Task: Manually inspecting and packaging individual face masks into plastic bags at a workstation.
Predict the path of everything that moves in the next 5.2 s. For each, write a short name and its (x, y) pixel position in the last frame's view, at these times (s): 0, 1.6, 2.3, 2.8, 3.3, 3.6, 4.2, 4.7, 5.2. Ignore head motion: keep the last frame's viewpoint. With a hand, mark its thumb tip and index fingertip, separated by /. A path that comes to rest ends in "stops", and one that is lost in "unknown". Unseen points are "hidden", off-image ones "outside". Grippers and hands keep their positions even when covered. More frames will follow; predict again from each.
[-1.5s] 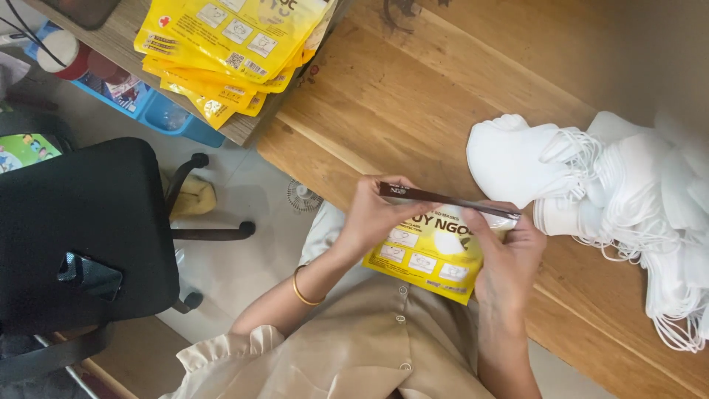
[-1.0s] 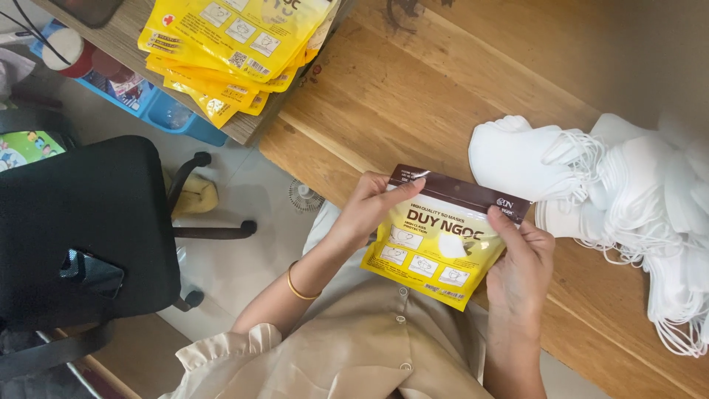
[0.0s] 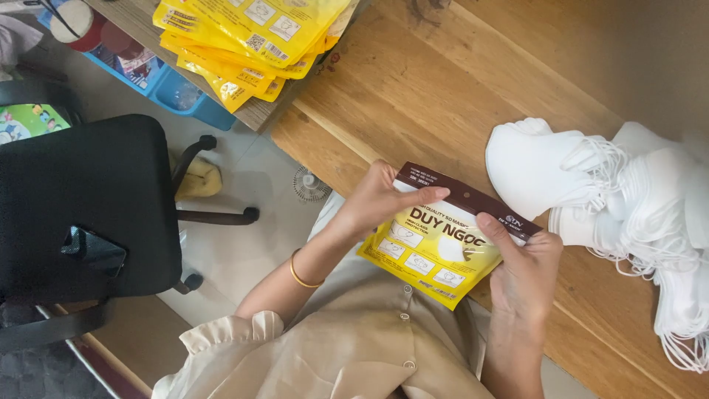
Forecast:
small bunch of white face masks: (530, 168) (530, 168) (530, 168) (530, 168) (530, 168) (527, 146) (570, 156) (469, 183) (418, 158)
left hand: (452, 199)/(437, 204) (654, 28)/(650, 20) outside (623, 95)/(624, 82) (436, 147)/(447, 145) (436, 155)/(452, 156) (464, 191)/(484, 192) (460, 188)/(443, 214) (407, 152)/(428, 116)
right hand: (473, 212)/(488, 206) (562, 211)/(531, 184) (570, 217)/(536, 195) (524, 209)/(539, 191) (516, 169)/(524, 142) (525, 198)/(522, 152) (584, 196)/(579, 167) (477, 220)/(458, 200) (446, 231)/(465, 184)

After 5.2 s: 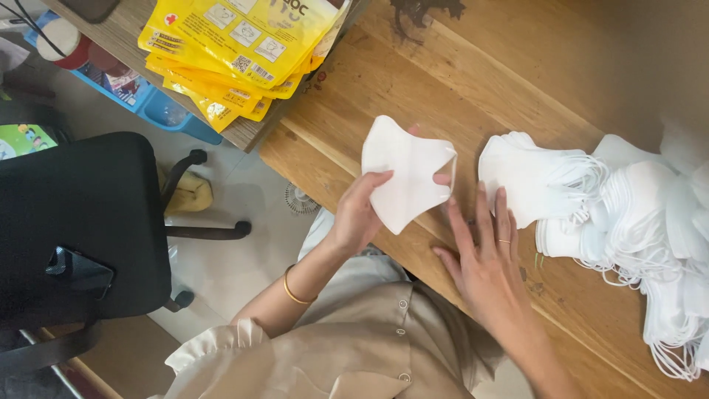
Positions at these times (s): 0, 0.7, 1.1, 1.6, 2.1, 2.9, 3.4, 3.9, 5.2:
small bunch of white face masks: (405, 174) (432, 177) (436, 182) (436, 185) (437, 184) (436, 183) (449, 183) (447, 190) (447, 190)
white folded face mask: (524, 180) (524, 180) (530, 151) (517, 152) (524, 155) (535, 158) (537, 158) (554, 155) (486, 184)
left hand: (393, 171)/(414, 134) (400, 154)/(447, 142) (398, 150)/(455, 148) (401, 150)/(457, 152) (401, 151)/(456, 151) (402, 150)/(456, 150) (416, 147)/(471, 150) (419, 158)/(474, 159) (422, 156)/(475, 164)
right hand: (436, 247)/(452, 201) (499, 199)/(519, 162) (526, 192)/(530, 157) (525, 189)/(515, 158) (537, 193)/(520, 157) (541, 204)/(536, 163) (547, 201)/(531, 166) (553, 199)/(536, 165) (462, 221)/(449, 207)

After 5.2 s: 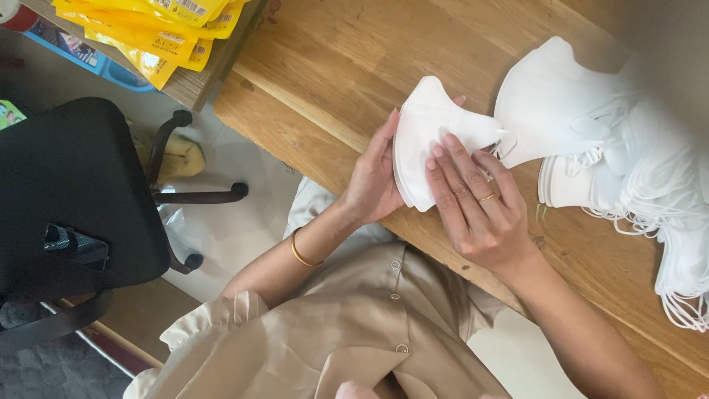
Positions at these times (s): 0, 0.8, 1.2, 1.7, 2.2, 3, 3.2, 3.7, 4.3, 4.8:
small bunch of white face masks: (435, 139) (431, 147) (437, 153) (442, 151) (432, 134) (437, 137) (437, 137) (437, 136) (438, 139) (452, 153)
white folded face mask: (548, 102) (548, 102) (548, 102) (548, 102) (548, 102) (548, 102) (555, 99) (558, 96) (594, 128) (452, 156)
left hand: (395, 100)/(463, 105) (402, 114)/(458, 112) (407, 121)/(449, 122) (411, 119)/(456, 118) (392, 102)/(446, 90) (397, 102)/(452, 95) (396, 104)/(451, 94) (398, 103)/(460, 97) (400, 108)/(453, 95) (414, 117)/(474, 110)
right hand: (441, 179)/(426, 163) (398, 205)/(436, 146) (405, 199)/(448, 145) (408, 194)/(450, 140) (497, 137)/(590, 78) (500, 141)/(573, 79) (511, 129)/(572, 81) (550, 144)/(570, 83) (599, 156)/(621, 133) (472, 173)/(456, 176)

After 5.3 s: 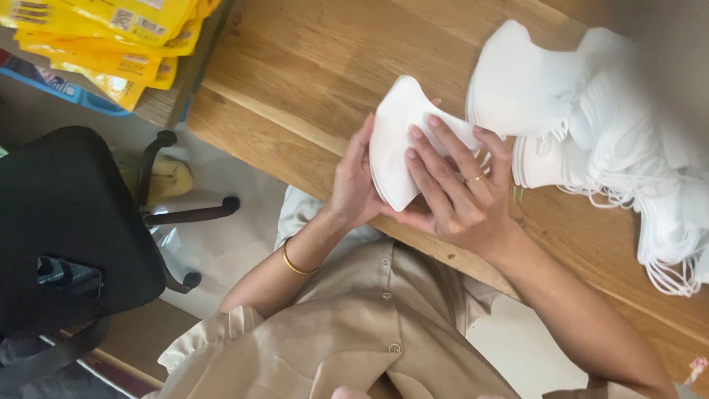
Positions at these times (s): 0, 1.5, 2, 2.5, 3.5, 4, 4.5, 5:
left hand: (374, 117)/(428, 107) (376, 111)/(425, 114) (374, 112)/(422, 120) (371, 114)/(424, 109) (369, 109)/(429, 99) (369, 109)/(432, 104) (367, 109)/(439, 112) (366, 109)/(429, 101)
right hand: (376, 210)/(408, 150) (379, 202)/(415, 143) (438, 191)/(447, 110) (439, 155)/(492, 75) (493, 127)/(477, 73) (483, 123)/(476, 80) (506, 124)/(519, 66) (531, 146)/(504, 79)

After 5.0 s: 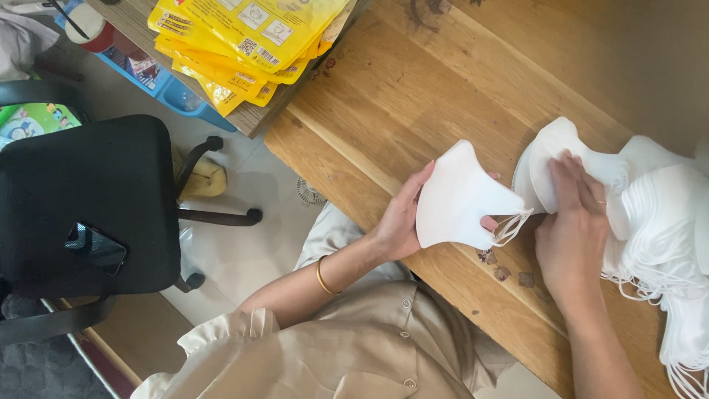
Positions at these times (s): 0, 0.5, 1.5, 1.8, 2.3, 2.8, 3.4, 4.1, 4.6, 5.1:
white folded face mask: (568, 166) (568, 164) (470, 198) (468, 201) hidden hidden hidden hidden hidden hidden
left hand: (434, 160)/(488, 165) (428, 158)/(486, 166) (436, 167)/(479, 175) (439, 166)/(483, 170) (435, 167)/(473, 167) (441, 169)/(477, 176) (439, 165)/(475, 177) (438, 167)/(479, 179) (448, 174)/(483, 181) (430, 165)/(473, 174)
right hand: (571, 225)/(556, 161) (579, 217)/(555, 167) (472, 225)/(465, 237) (463, 227)/(458, 231) (422, 251)/(452, 218) (430, 246)/(469, 199) (433, 247)/(461, 203) (439, 236)/(464, 196) (438, 235)/(465, 196) (444, 262)/(482, 196)

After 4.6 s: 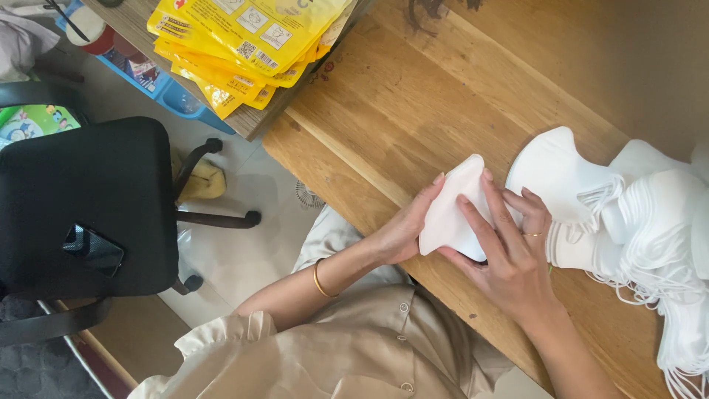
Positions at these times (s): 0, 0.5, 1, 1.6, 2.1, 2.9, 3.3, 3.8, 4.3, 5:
small bunch of white face masks: (459, 211) (453, 205) (450, 195) (456, 193) (456, 192) (457, 199) (446, 203) (469, 204) (465, 202) (465, 212)
white folded face mask: (554, 175) (554, 175) (554, 175) (554, 175) (556, 175) (584, 171) (503, 204) (467, 206) hidden hidden
left hand: (445, 177)/(480, 185) (428, 168)/(470, 177) (423, 158)/(474, 177) (430, 158)/(483, 175) (431, 157)/(482, 175) (430, 161)/(472, 169) (435, 167)/(477, 168) (436, 168)/(481, 175) (441, 170)/(478, 172) (444, 174)/(479, 181)
right hand: (435, 238)/(461, 199) (441, 265)/(478, 199) (493, 215)/(583, 157) (509, 215)/(575, 156) (528, 209)/(563, 162) (593, 203)/(604, 168) (521, 208)/(519, 200) (498, 222)/(482, 206) (423, 266)/(468, 200) (428, 248)/(478, 199)

